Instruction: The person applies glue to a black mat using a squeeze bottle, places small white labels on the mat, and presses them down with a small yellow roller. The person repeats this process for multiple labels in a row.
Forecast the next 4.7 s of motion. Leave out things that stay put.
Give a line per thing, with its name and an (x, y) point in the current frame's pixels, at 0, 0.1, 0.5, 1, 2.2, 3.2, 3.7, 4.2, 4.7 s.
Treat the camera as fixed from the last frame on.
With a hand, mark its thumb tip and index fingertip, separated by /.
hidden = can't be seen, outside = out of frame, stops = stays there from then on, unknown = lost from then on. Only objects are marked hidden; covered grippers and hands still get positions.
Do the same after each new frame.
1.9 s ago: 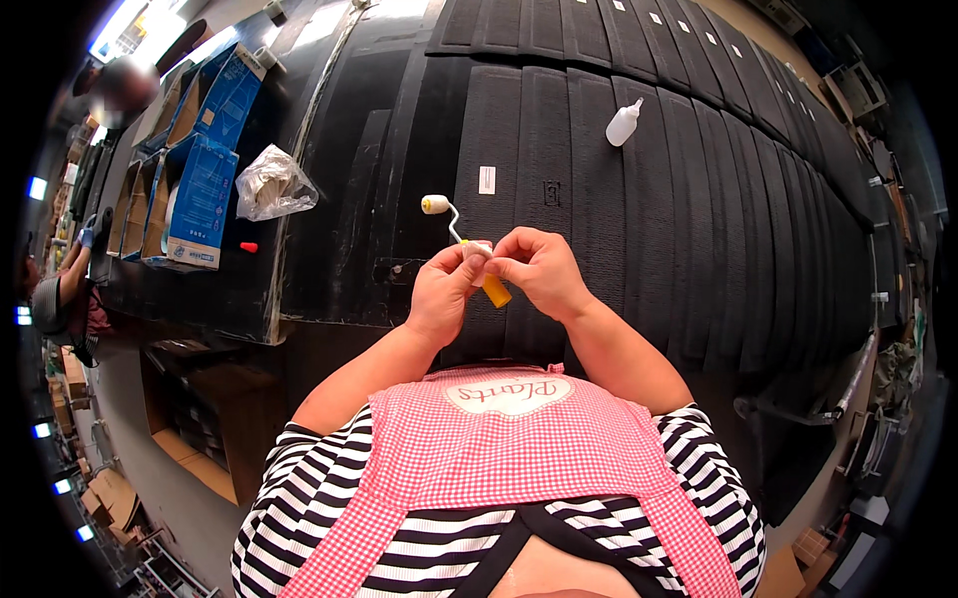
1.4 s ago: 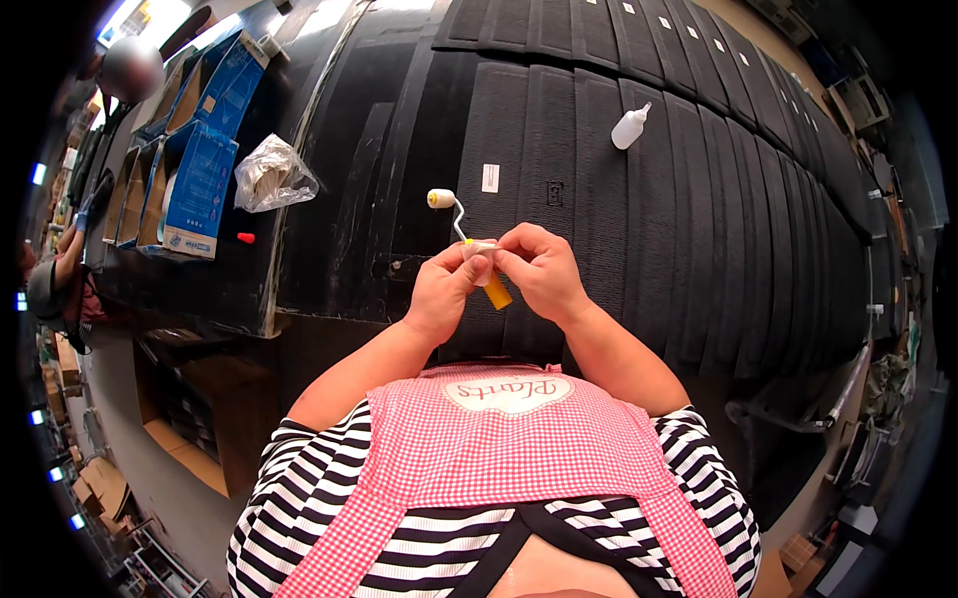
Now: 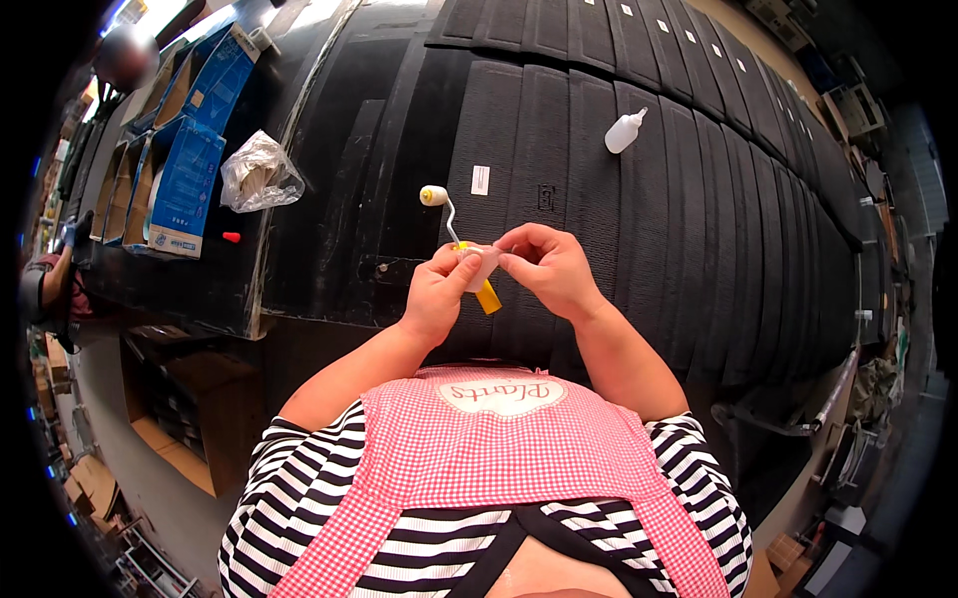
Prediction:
small yellow-handled roller: (461, 247) (464, 247) (447, 246) (445, 252) (444, 251) (514, 249) (555, 241) (548, 232) (548, 256)
stack of white labels: (481, 265) (482, 265) (464, 264) (463, 271) (461, 271) (518, 273) (514, 304) stops
small white label: hidden hidden (550, 241) (548, 219) (546, 197) stops
left hand: (469, 255)/(483, 251) (471, 254)/(487, 253) (462, 260)/(472, 258) (462, 271)/(471, 265) (461, 271)/(469, 266) (514, 261)/(533, 270) (509, 306)/(515, 309) stops
right hand: (506, 259)/(500, 245) (507, 255)/(500, 248) (556, 238)/(559, 237) (556, 205)/(546, 203) (546, 182)/(535, 169) (500, 300)/(536, 253) (550, 265)/(563, 228) (543, 254)/(553, 218) (543, 278)/(554, 241)

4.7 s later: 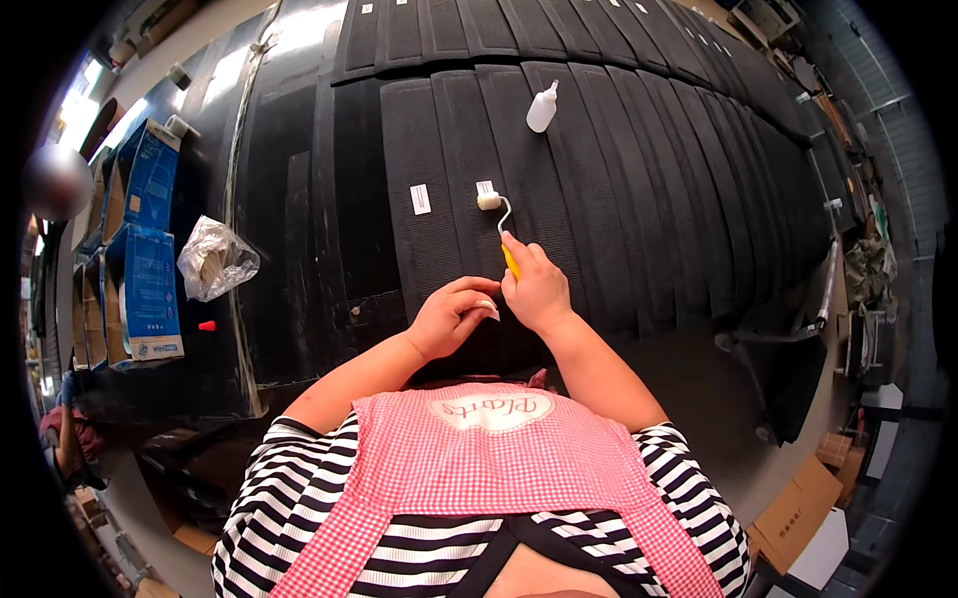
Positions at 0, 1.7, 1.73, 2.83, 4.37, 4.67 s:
white squeeze glue bottle: (542, 109) (542, 109) (542, 109) (576, 169) (563, 166) (565, 172)
small yellow-handled roller: (506, 251) (492, 283) (486, 287) (444, 288) (435, 292) (435, 292)
stack of white labels: (488, 308) (503, 307) (506, 308) (469, 305) stops
left hand: (486, 312)/(490, 310) (496, 292)/(516, 286) (499, 292)/(518, 287) (472, 308)/(482, 309) stops
right hand: (507, 274)/(507, 236) (507, 309)/(520, 297) (504, 310)/(516, 300) (575, 166)/(572, 164) (543, 169)/(542, 173) (547, 173)/(545, 178)

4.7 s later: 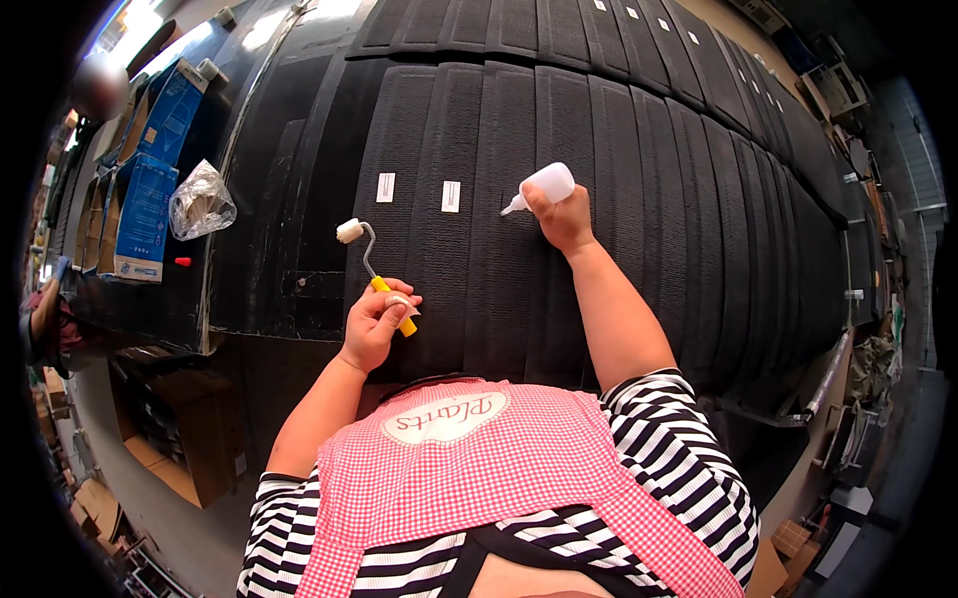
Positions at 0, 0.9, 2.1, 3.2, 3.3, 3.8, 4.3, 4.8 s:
white squeeze glue bottle: (545, 187) (560, 180) (555, 194) (559, 180) (550, 181) (553, 181) (554, 145) (530, 115)
right hand: (527, 184)/(528, 190) (539, 177)/(543, 183) (534, 194)/(537, 196) (535, 176)/(539, 180) (528, 180)/(532, 185) (534, 178)/(536, 184) (554, 126)/(541, 152) (546, 112)/(522, 116)

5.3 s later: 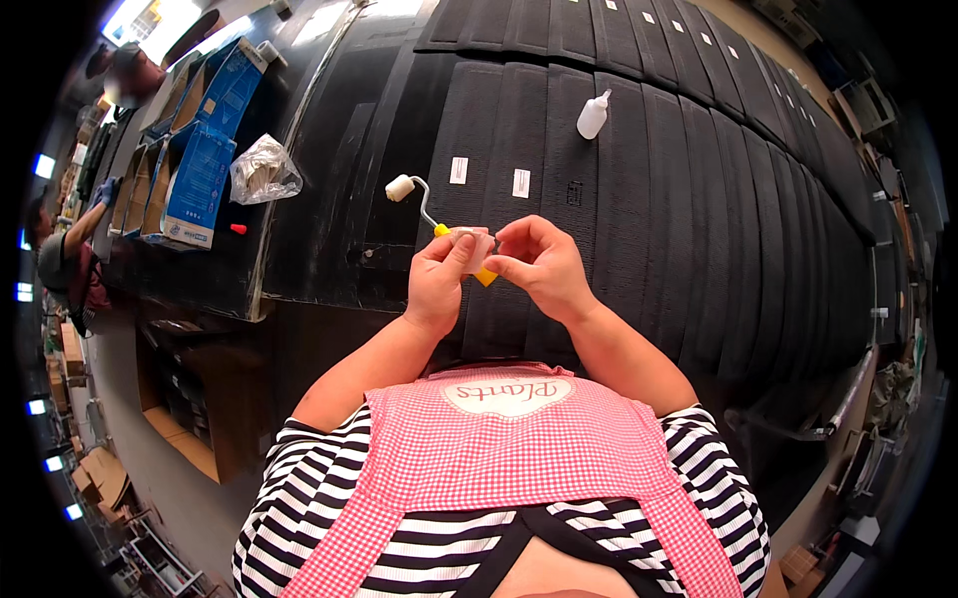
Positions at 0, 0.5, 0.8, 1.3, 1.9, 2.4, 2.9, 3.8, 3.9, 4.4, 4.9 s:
small yellow-handled roller: (442, 230) (458, 239) (455, 240) (455, 247) (453, 248) (453, 248) (453, 248) (544, 249) (556, 253) (579, 238) (595, 222)
stack of white labels: (476, 248) (488, 261) (484, 263) (480, 268) (479, 270) (478, 272) (479, 271) (550, 279) (557, 283) (547, 303) (548, 303)
small white label: hidden (536, 255) (554, 268) (579, 224) (572, 202) (571, 194) stops
left hand: (465, 235)/(483, 232) (482, 246)/(498, 244) (483, 256)/(496, 254) (484, 272)/(492, 270) (483, 273)/(490, 272) (483, 274)/(489, 272) (484, 274)/(490, 272) (552, 269)/(565, 278) (561, 273)/(573, 284) (546, 310)/(549, 311) (546, 309)/(548, 309)
right hand: (492, 257)/(499, 246) (562, 235)/(556, 240) (562, 260)/(568, 249) (582, 220)/(579, 210) (577, 196)/(578, 197) (571, 190)/(578, 194) (571, 188)/(578, 190) (526, 300)/(563, 251) (543, 298)/(581, 250) (579, 261)/(586, 225) (594, 246)/(600, 212)

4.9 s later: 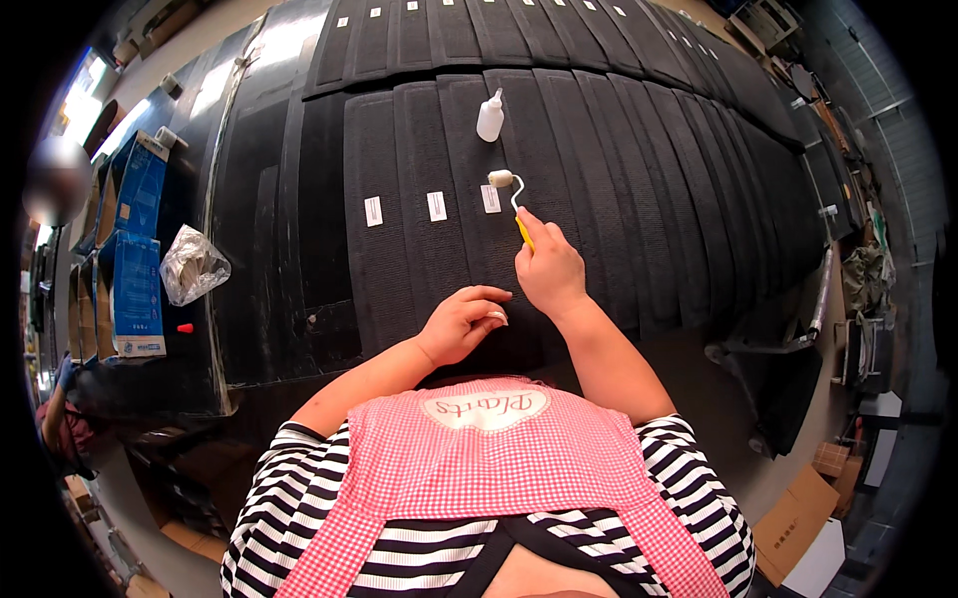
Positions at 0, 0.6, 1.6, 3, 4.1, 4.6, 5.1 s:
small yellow-handled roller: (521, 224) (515, 246) (538, 246) (526, 235) (531, 225) (539, 220) (519, 187)
stack of white labels: (497, 315) (497, 317) (496, 313) (500, 243) (491, 288) (491, 286) (482, 283)
left hand: (498, 322)/(500, 322) (498, 323)/(502, 322) (499, 321)/(502, 320) (500, 246)/(497, 245) (491, 295)/(492, 295) stops
right hand: (527, 247)/(523, 212) (520, 266)/(516, 230) (541, 275)/(544, 235) (532, 255)/(521, 225) (544, 238)/(529, 216) (553, 234)/(537, 207) (518, 212)/(525, 212)

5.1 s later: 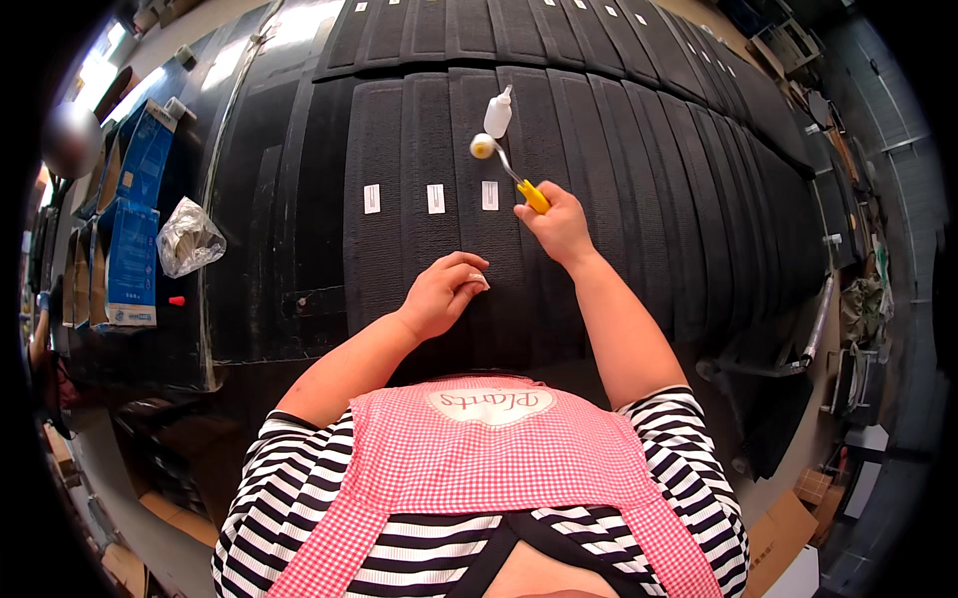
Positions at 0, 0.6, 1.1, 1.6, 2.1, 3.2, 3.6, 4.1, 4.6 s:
small yellow-handled roller: (524, 185) (494, 173) (493, 172) (500, 172) (494, 178) (483, 171) (482, 174) (483, 172) (498, 169)
stack of white labels: (477, 280) (485, 285) (483, 285) (485, 284) (483, 285) (495, 247) (500, 234) stops
left hand: (480, 287)/(481, 287) (486, 290)/(485, 290) (486, 290)/(485, 289) (487, 290)/(486, 288) (485, 290)/(484, 289) (494, 251)/(493, 250) (498, 239)/(496, 240) stops
right hand: (521, 211)/(528, 212) (506, 184)/(508, 180) (504, 184)/(509, 181) (511, 190)/(514, 181) (509, 191)/(513, 185) (502, 185)/(506, 179) stops

